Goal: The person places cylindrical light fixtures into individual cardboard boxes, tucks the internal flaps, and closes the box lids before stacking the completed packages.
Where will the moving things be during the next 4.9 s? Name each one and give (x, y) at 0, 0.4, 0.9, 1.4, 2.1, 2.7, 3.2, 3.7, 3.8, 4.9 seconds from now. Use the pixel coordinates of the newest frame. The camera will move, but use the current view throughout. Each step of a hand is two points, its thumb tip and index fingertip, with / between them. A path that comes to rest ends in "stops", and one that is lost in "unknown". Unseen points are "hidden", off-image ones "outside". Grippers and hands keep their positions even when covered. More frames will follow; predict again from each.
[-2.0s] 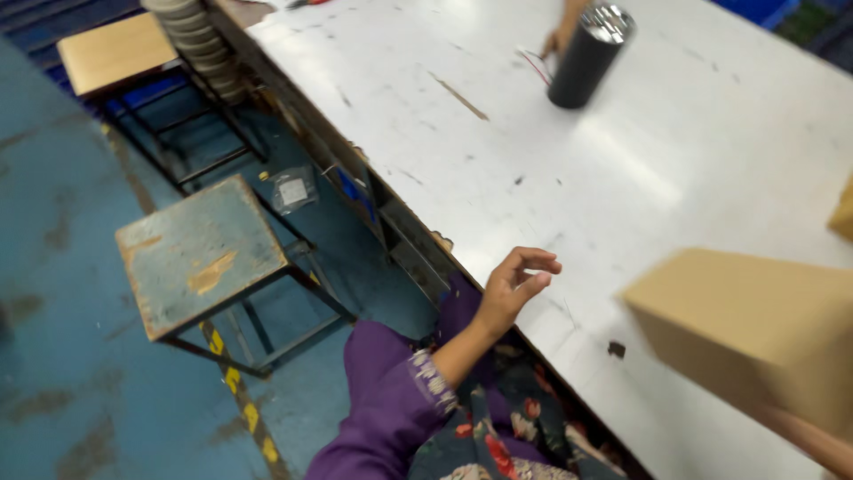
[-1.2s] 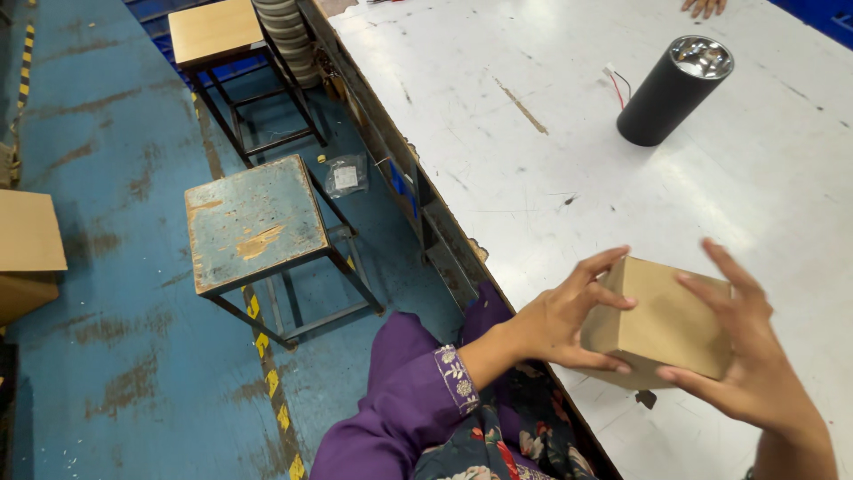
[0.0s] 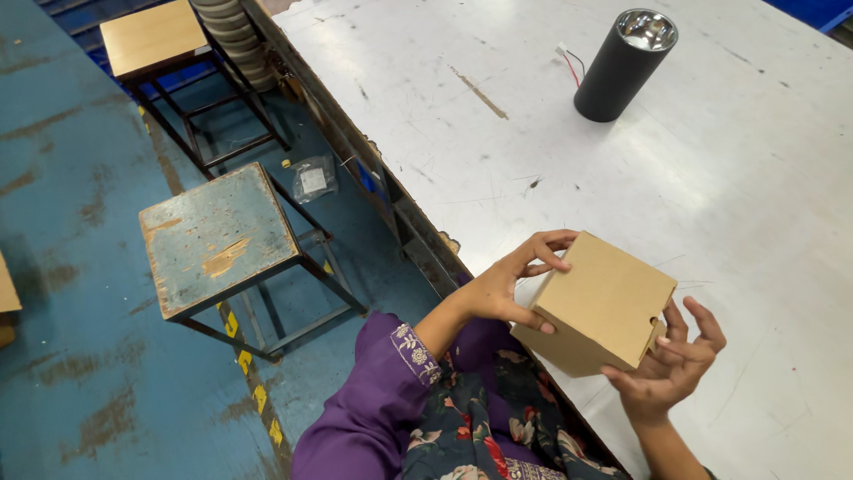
small brown cardboard box: (593, 307) (609, 310) (659, 360) (656, 356) (649, 345) (600, 299) (577, 278) (567, 262) (569, 266) (563, 269)
clear plastic bag: hidden hidden hidden hidden hidden (632, 285) (628, 287) (589, 289) (585, 293) (560, 267)
left hand: (547, 337)/(567, 270) (586, 342)/(611, 265) (586, 355)/(604, 317) (576, 378)/(589, 343) (578, 391)/(578, 347) (467, 276)/(458, 258) (531, 246)/(530, 227) (578, 335)/(591, 255) (576, 332)/(591, 261) (517, 291)/(497, 251)
right hand: (607, 367)/(662, 340) (676, 317)/(696, 323) (599, 339)/(608, 308) (586, 338)/(595, 299) (584, 327)/(580, 299) (695, 268)/(649, 247) (633, 311)/(665, 280) (584, 322)/(625, 293) (603, 320)/(629, 290) (595, 284)/(607, 221)

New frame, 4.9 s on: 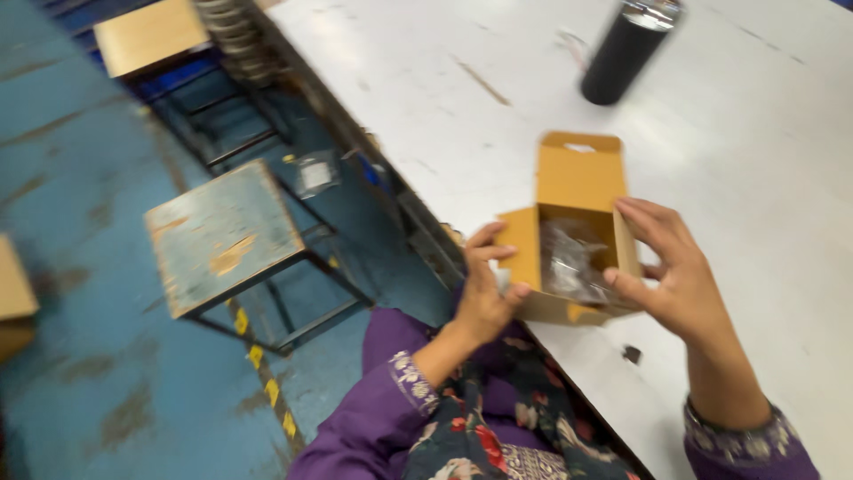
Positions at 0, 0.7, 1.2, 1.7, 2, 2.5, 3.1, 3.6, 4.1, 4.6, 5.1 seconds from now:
small brown cardboard box: (576, 260) (598, 255) (609, 257) (608, 267) stops
black cylindrical light fixture: (629, 51) (629, 51) (629, 51) (629, 51) (629, 51) (629, 51) (636, 46) (646, 65) (738, 220) outside (756, 224)
clear plastic bag: (573, 260) (603, 283) (627, 252) (602, 244) (626, 247) (647, 267) (607, 261) (616, 253) (648, 263) (643, 264) (635, 259)
left hand: (529, 285)/(507, 245) (587, 301)/(613, 281) (627, 257)/(641, 247) (558, 253)/(554, 234) (571, 264)/(578, 258) (580, 264)/(588, 251) (596, 302)/(621, 289) (622, 282)/(618, 272) (636, 285)/(660, 262) (607, 236)/(628, 184) (639, 165)/(626, 180)
right hand: (609, 277)/(622, 211) (678, 299)/(679, 258) (667, 286)/(664, 256) (645, 272)/(666, 273) (672, 301)/(677, 247) (768, 189)/(763, 199) (592, 80)/(673, 55) (606, 91)/(665, 68) (686, 246)/(747, 221) (794, 331)/outside (785, 259)/(794, 158)

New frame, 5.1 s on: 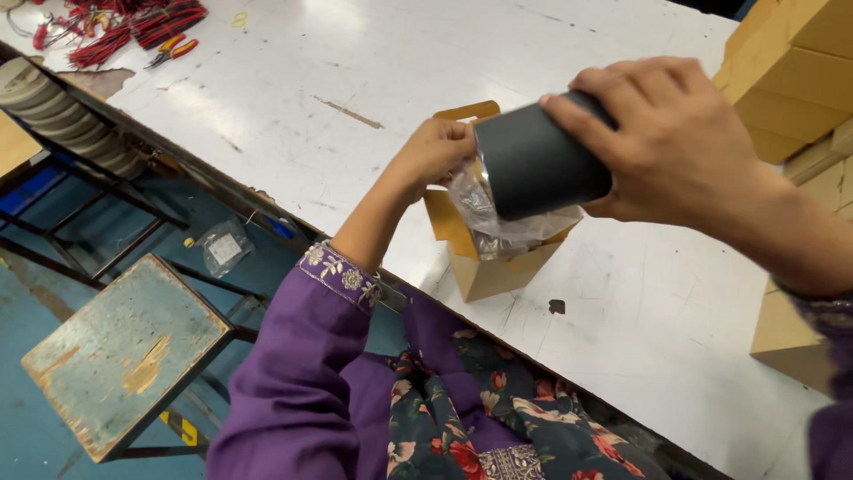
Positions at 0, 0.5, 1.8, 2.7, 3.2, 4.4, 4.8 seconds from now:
small brown cardboard box: (496, 240) (496, 240) (524, 250) (524, 259) (522, 254) (528, 261) (519, 266)
black cylindrical light fixture: (549, 155) (560, 175) (515, 233) (526, 245) (523, 251) (530, 257) (525, 289)
clear plastic bag: (507, 220) (518, 234) (510, 262) (514, 252) (508, 255) (520, 273) (520, 294)
left hand: (482, 142)/(477, 157) (514, 147)/(507, 158) (491, 200)/(504, 183) (498, 284)/(506, 254) (478, 295)/(474, 250) (488, 216)/(487, 189) (502, 234)/(498, 207)
right hand: (589, 178)/(555, 100) (573, 187)/(505, 162) (585, 209)/(578, 151) (523, 185)/(511, 169) (505, 210)/(497, 201) (595, 234)/(578, 217) (538, 242)/(548, 200)

